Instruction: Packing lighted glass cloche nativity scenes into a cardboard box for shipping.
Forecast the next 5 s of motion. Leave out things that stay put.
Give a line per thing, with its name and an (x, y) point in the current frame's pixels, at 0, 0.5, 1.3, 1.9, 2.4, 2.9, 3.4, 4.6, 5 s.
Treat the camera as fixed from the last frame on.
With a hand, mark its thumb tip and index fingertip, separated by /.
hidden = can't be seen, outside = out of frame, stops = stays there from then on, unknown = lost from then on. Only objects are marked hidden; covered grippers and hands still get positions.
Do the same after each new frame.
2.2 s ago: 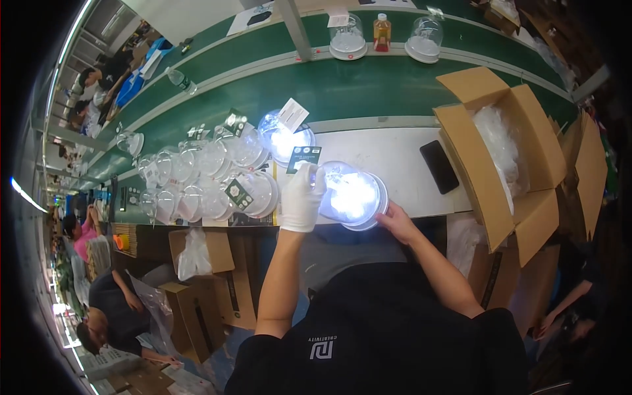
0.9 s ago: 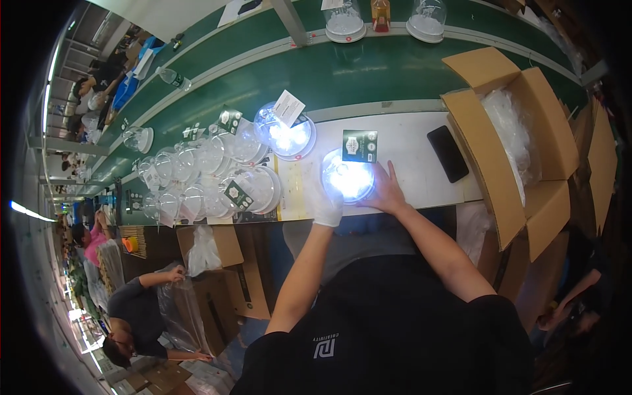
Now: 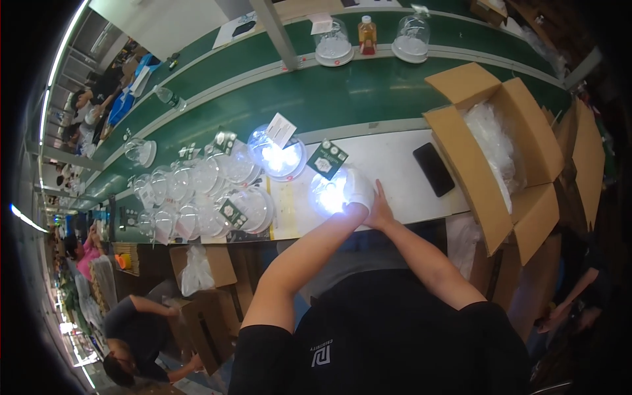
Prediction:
glass cloche nativity scene with white base: (336, 192) (333, 195) (329, 196) (334, 194) (330, 198) (328, 196) (335, 192) (361, 171) (383, 176)
left hand: (362, 196)/(357, 182) (339, 231)/(348, 218) (319, 168)/(334, 172) (312, 190)/(312, 176) (342, 174)/(346, 172) (321, 162)/(336, 159) (334, 226)/(315, 213) (304, 228)/(302, 201) (368, 250)/(291, 216)
right hand: (348, 220)/(355, 184) (346, 220)/(356, 178) (343, 226)/(353, 188) (345, 223)/(356, 185) (344, 224)/(351, 184) (343, 220)/(354, 180) (357, 214)/(357, 181) (393, 128)/(398, 138) (436, 103)/(441, 123)

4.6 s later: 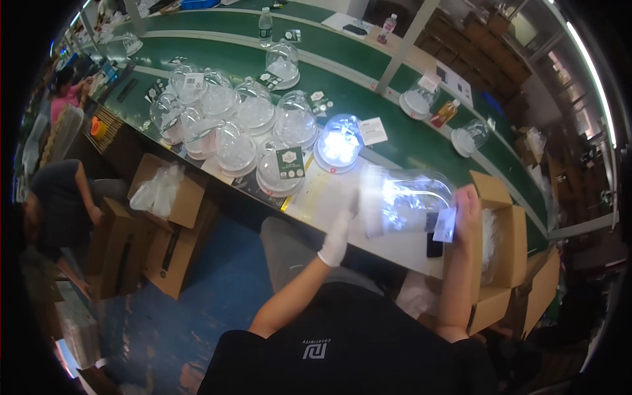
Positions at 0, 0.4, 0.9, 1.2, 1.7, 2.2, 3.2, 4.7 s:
glass cloche nativity scene with white base: (407, 202) (434, 211) (523, 160) (514, 149) (489, 148) (484, 150) (488, 146) (488, 146)
glass cloche nativity scene with white base: (282, 65) (282, 65) (282, 65) (282, 65) (282, 65) (282, 65) (282, 65) (358, 190)
long open cardboard box: (117, 252) (117, 252) (117, 252) (117, 252) (117, 252) (117, 252) (117, 252) (212, 281)
left hand: (350, 216)/(354, 194) (421, 252)/(395, 195) (361, 223)/(365, 202) (358, 220)/(363, 203) (352, 223)/(357, 209) (353, 224)/(357, 211) (360, 221)/(363, 205) (244, 283)/(236, 273)
right hand: (456, 188)/(454, 196) (492, 190)/(488, 202) (548, 137)/(553, 144) (531, 138)/(537, 143) (504, 140)/(510, 144) (497, 143)/(503, 147) (440, 84)/(439, 78) (454, 171)/(455, 166)

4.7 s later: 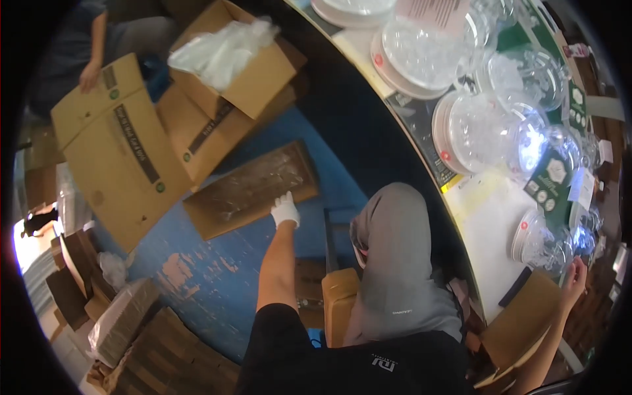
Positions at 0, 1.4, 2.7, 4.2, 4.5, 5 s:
glass cloche nativity scene with white base: (541, 244) (523, 220) (575, 237) (459, 258) (463, 264) (444, 265)
long open cardboard box: (252, 190) (360, 365) (534, 324) stops
clear plastic packaging liner: (252, 185) hidden (531, 330) stops
left hand: (293, 211)/(288, 192) outside unknown
right hand: (574, 264)/(576, 258) (562, 242)/(566, 235) unknown

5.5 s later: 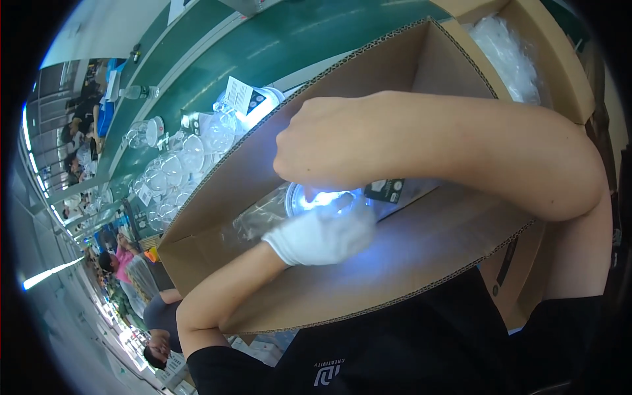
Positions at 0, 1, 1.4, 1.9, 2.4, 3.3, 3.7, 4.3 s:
glass cloche nativity scene with white base: (329, 201) (333, 203) (312, 213) (197, 287) (211, 256) (196, 311) (215, 247) (259, 243)
clear plastic packaging liner: (286, 209) (286, 209) (286, 209) (286, 209) (286, 209) (286, 209) (286, 209) (309, 220)
left hand: (354, 236)/(362, 215) (349, 220)/(346, 200) (272, 231)/(273, 224) (152, 300)/(146, 284) (138, 305)/(139, 286) (152, 280)/(127, 271) (146, 284)/(149, 278) (257, 257)/(251, 251)
right hand: (326, 190)/(333, 168) (316, 167)/(316, 162) (344, 165)/(345, 159) (298, 286)/(281, 275) (315, 260)/(291, 246) (215, 290)/(211, 258) (319, 202)/(306, 187) (327, 196)/(318, 195)

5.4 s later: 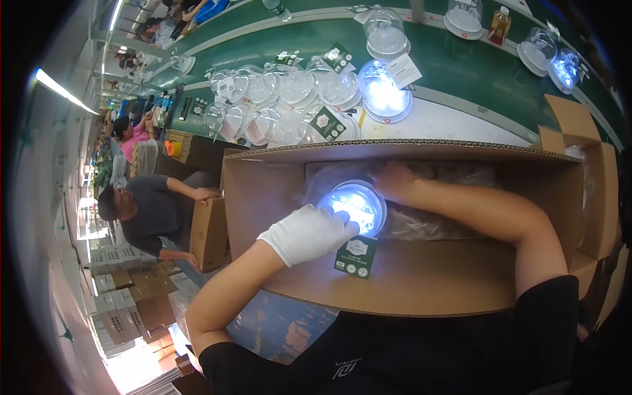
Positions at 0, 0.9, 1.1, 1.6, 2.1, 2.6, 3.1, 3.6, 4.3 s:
glass cloche nativity scene with white base: (353, 211) (341, 201) (342, 197) (341, 201) (340, 201) (349, 197) (352, 193) stops
clear plastic packaging liner: (410, 212) (409, 194) (409, 195) (403, 215) (405, 214) (409, 202) (410, 196) (415, 190) (436, 202)
left hand: (335, 233)/(340, 227) (327, 201)/(322, 193) (329, 191)/(323, 186) (335, 217)/(330, 208) (330, 222)/(334, 214) (337, 202)/(332, 190) (339, 208)/(334, 197) (341, 203)/(338, 190) (328, 203)/(336, 197)
right hand: (378, 188)/(372, 177) (384, 232)/(377, 222) (385, 237)/(377, 232) (388, 215)/(382, 213) (375, 189)/(365, 176) (392, 215)/(395, 214) (397, 223)/(402, 220) (392, 241)/(395, 230) (522, 27)/(522, 22)

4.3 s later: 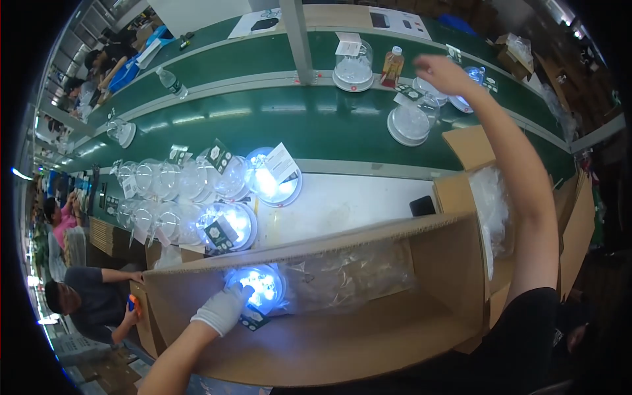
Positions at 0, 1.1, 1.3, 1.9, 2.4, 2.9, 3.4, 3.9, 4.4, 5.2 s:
glass cloche nativity scene with white base: (256, 288) (247, 270) stops
glass cloche nativity scene with white base: (411, 119) (362, 138) (297, 204) (330, 314) (369, 392) (354, 291) (364, 274) stops
left hand: (242, 301)/(247, 293) (296, 255)/(287, 240) (325, 321)/(313, 251) (325, 339)/(317, 309) (291, 315)/(298, 284) (319, 315)/(310, 258) (341, 266)/(329, 226) (354, 281)/(360, 242) (363, 277)/(366, 249) (418, 274)/(420, 260)
right hand: (416, 71)/(417, 63) (386, 38)/(422, 47) unknown

